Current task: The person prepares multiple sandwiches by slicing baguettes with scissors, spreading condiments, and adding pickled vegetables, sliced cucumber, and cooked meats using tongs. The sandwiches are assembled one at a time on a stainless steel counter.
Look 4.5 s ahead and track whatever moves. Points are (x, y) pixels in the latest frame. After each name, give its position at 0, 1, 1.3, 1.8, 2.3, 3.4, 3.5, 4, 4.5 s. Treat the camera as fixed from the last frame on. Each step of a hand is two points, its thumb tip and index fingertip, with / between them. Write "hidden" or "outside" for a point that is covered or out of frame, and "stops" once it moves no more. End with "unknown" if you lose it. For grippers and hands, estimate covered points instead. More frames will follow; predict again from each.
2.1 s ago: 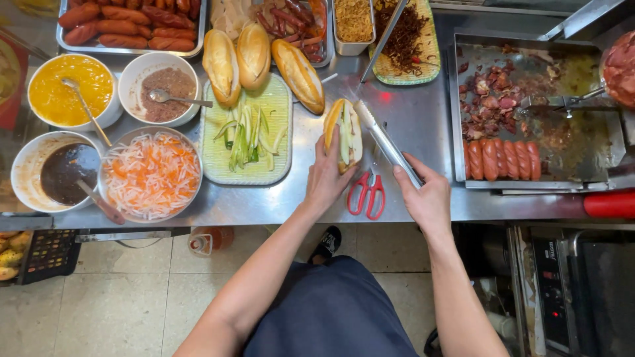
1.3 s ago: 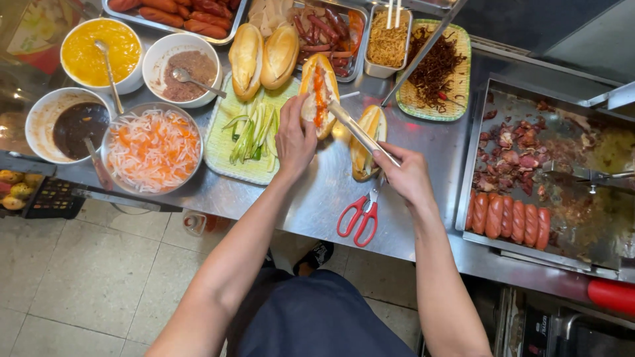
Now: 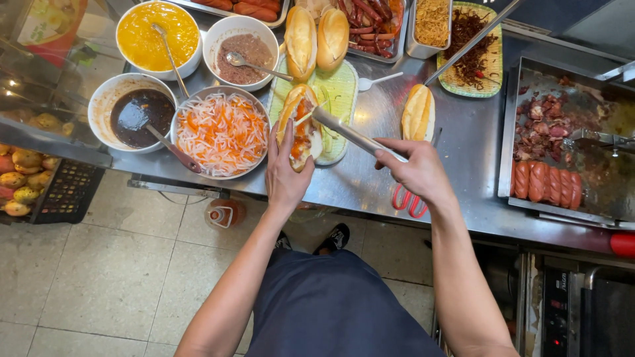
metal tongs: (355, 136) (359, 116) (369, 145) (446, 146) (441, 129) (386, 148) (384, 151) (368, 145) (370, 137)
split baguette roll: (300, 127) (302, 132) (320, 118) (389, 127) (403, 113) stops
split baguette roll: (332, 40) (332, 40) (332, 40) (332, 40) (348, 35) (337, 109) (333, 113) (295, 128) (302, 129)
left hand: (311, 160)/(287, 119) (318, 165)/(282, 122) (338, 154)/(311, 112) (405, 159)/(394, 115) (356, 55)/(350, 42) (322, 132)/(338, 108) (331, 145)/(327, 112) (312, 157)/(280, 117) (322, 158)/(284, 118)
right hand: (379, 151)/(376, 139) (366, 131)/(366, 118) (383, 166)/(385, 152) (449, 161)/(458, 150) (451, 151)/(450, 141) (409, 161)/(400, 158) (405, 163)/(397, 157) (384, 160)/(389, 145) (384, 155)/(385, 144)

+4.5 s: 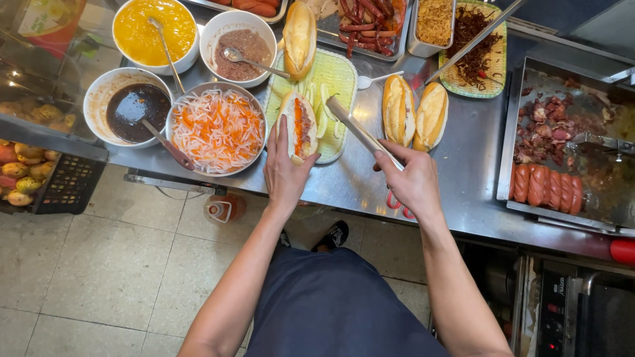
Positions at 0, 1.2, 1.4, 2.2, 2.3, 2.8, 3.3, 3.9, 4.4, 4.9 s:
metal tongs: (365, 135) (428, 135) (426, 119) (383, 110) (383, 119) (352, 133) (358, 140) (345, 135) (368, 133) (358, 138)
split baguette roll: (299, 126) (374, 113) stops
split baguette roll: (299, 40) (299, 40) (299, 40) (346, 81) (337, 89) (284, 102) (275, 110) (270, 112) (282, 109) (286, 106)
left hand: (318, 155)/(280, 115) (388, 150)/(376, 100) (359, 94)/(342, 69) (328, 92)/(330, 73) (317, 104)/(326, 92) (300, 138)/(267, 94) (295, 150)/(254, 102) (291, 153)/(244, 107) (303, 152)/(260, 102) (307, 148)/(265, 98)
right hand: (379, 153)/(380, 142) (436, 157)/(444, 143) (434, 143)/(438, 131) (403, 128)/(392, 124) (407, 138)/(394, 132) (377, 152)/(368, 144) (369, 156)/(373, 144) (352, 152)/(361, 141) (383, 154)/(385, 142) (374, 163)/(371, 149)

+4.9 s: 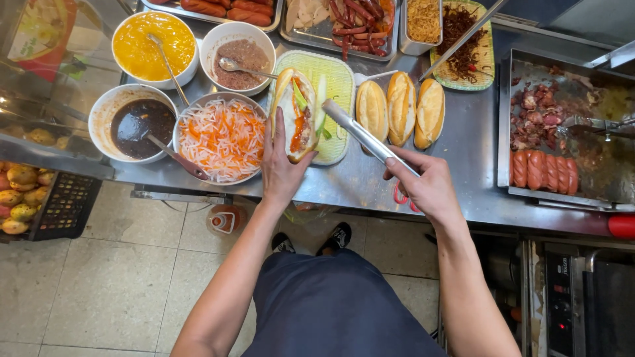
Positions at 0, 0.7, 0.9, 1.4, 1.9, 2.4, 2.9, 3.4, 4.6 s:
metal tongs: (369, 140) (398, 133) (432, 114) (373, 46) (322, 28) (331, 35) (357, 8) (358, 43) (405, 21)
split baguette roll: (295, 114) (309, 99) (313, 85) (328, 66) (280, 40) (277, 23) (285, 22) (314, 17) (336, 22)
pale pork roll slice: hidden hidden hidden hidden hidden (282, 3) (290, 3) (314, 8) (338, 20)
left hand: (319, 154)/(276, 109) (326, 132)/(285, 89) (320, 118)/(290, 77) (337, 97)/(302, 58) (299, 73)/(254, 36) (297, 57)/(251, 12) (303, 56)/(261, 12) (332, 52)/(290, 4) (348, 61)/(313, 11)
right hand: (388, 162)/(382, 149) (409, 161)/(416, 145) (437, 140)/(447, 126) (381, 61)/(388, 47) (327, 40)/(331, 30) (348, 52)/(348, 44) (359, 22)/(367, 15) (373, 62)/(374, 55) (411, 38)/(415, 21)

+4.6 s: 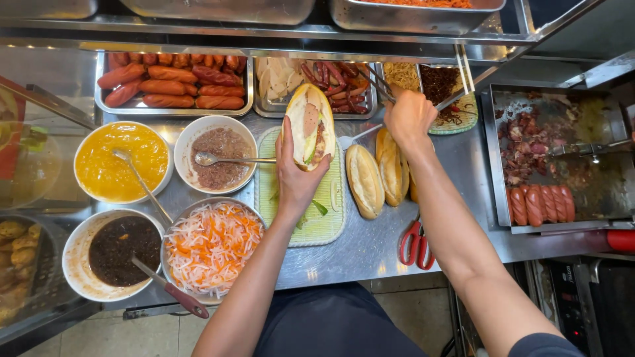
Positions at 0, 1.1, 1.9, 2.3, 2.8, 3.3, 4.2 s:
metal tongs: (382, 87) (396, 155) (549, 213) (567, 238) (591, 205) (590, 182) (609, 175)
split baguette roll: (310, 126) (342, 120) (475, 182) (526, 185) (532, 185) (529, 179) (535, 172)
red-edged pork slice: hidden (349, 112) (501, 183) (519, 196) (525, 201) (522, 192) (528, 185)
left hand: (329, 158)/(282, 114) (356, 154)/(319, 107) (475, 221)/(457, 173) (527, 220)/(513, 179) (528, 218)/(520, 173) (528, 213)/(515, 163) (534, 207)/(522, 154)
right hand: (391, 105)/(392, 86) (410, 179)/(414, 160) (568, 246)/(576, 216) (585, 263)/(573, 242) (599, 225)/(608, 208) (591, 200)/(598, 188) (614, 193)/(620, 180)

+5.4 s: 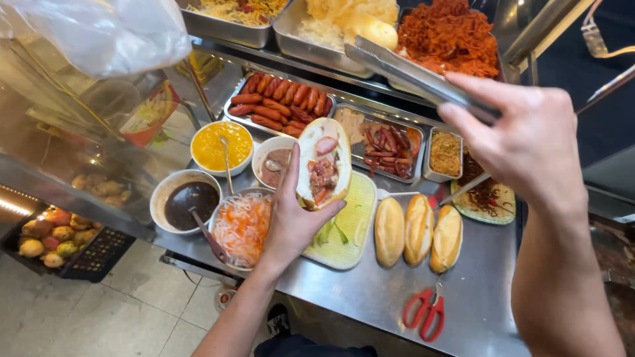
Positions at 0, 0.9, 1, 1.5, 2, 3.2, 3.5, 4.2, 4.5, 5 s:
metal tongs: (427, 82) (346, 30) (348, 14) (342, 100) (319, 166) (332, 183) (333, 197) (262, 251) (233, 246) (233, 238)
split baguette roll: (322, 163) (271, 124) (272, 124) (280, 131) (283, 144) (285, 184) (267, 204) (164, 242) (154, 241) (157, 225)
clump of pale shredded topping: hidden hidden hidden (286, 73) (272, 130) (283, 184) (265, 207) (160, 241) (151, 239) (158, 224)
left hand: (342, 204)/(294, 141) (286, 160)/(249, 105) (287, 160)/(249, 106) (301, 168)/(253, 117) (303, 185)/(254, 130) (308, 230)/(258, 176) (298, 244)/(232, 203) (161, 281)/(129, 249) (150, 278)/(122, 243) (154, 258)/(130, 225)
right hand: (452, 113)/(461, 82) (354, 38)/(365, 17) (350, 24)/(362, 3) (362, 125)/(368, 103) (336, 193)/(346, 170) (351, 213)/(359, 184) (354, 223)/(359, 195) (287, 260)/(285, 243) (258, 262)/(262, 239) (260, 258)/(265, 234)

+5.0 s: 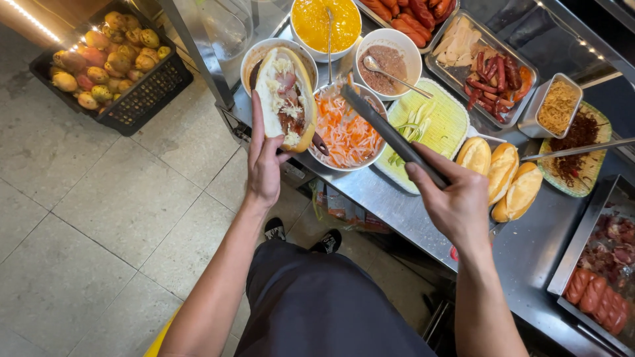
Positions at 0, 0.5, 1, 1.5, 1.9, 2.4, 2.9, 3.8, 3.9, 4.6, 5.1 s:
metal tongs: (395, 137) (385, 114) (394, 135) (400, 122) (398, 119) (444, 138) (411, 159) stops
split baguette roll: (286, 99) (341, 84) (338, 76) (347, 90) (352, 87) (352, 82) (239, 126) (236, 126) (242, 116) (256, 77) (245, 84)
sauce ladle with brown handle: (316, 137) (316, 137) (316, 137) (316, 137) (316, 137) (316, 137) (316, 137) (337, 72) (337, 68) (358, 67) (345, 90)
bunch of pickled carrot and radish: (343, 91) (344, 69) (342, 86) (349, 98) (353, 91) (351, 87) (240, 130) (236, 129) (242, 119) (256, 81) (247, 87)
left hand: (278, 134)/(254, 90) (340, 129)/(316, 77) (333, 118)/(308, 65) (342, 142)/(316, 85) (352, 140)/(323, 85) (339, 133)/(315, 74) (237, 173)/(205, 123) (227, 168)/(209, 121) (234, 155)/(215, 111) (249, 123)/(218, 62) (241, 127)/(215, 74)
right hand: (409, 167)/(417, 143) (396, 153)/(414, 120) (405, 175)/(418, 144) (412, 164)/(426, 134) (408, 163)/(426, 134) (437, 167)/(453, 161) (328, 179)/(342, 145) (375, 86)/(372, 78) (390, 83)/(385, 75) (426, 107)/(419, 95) (406, 145)/(404, 126)

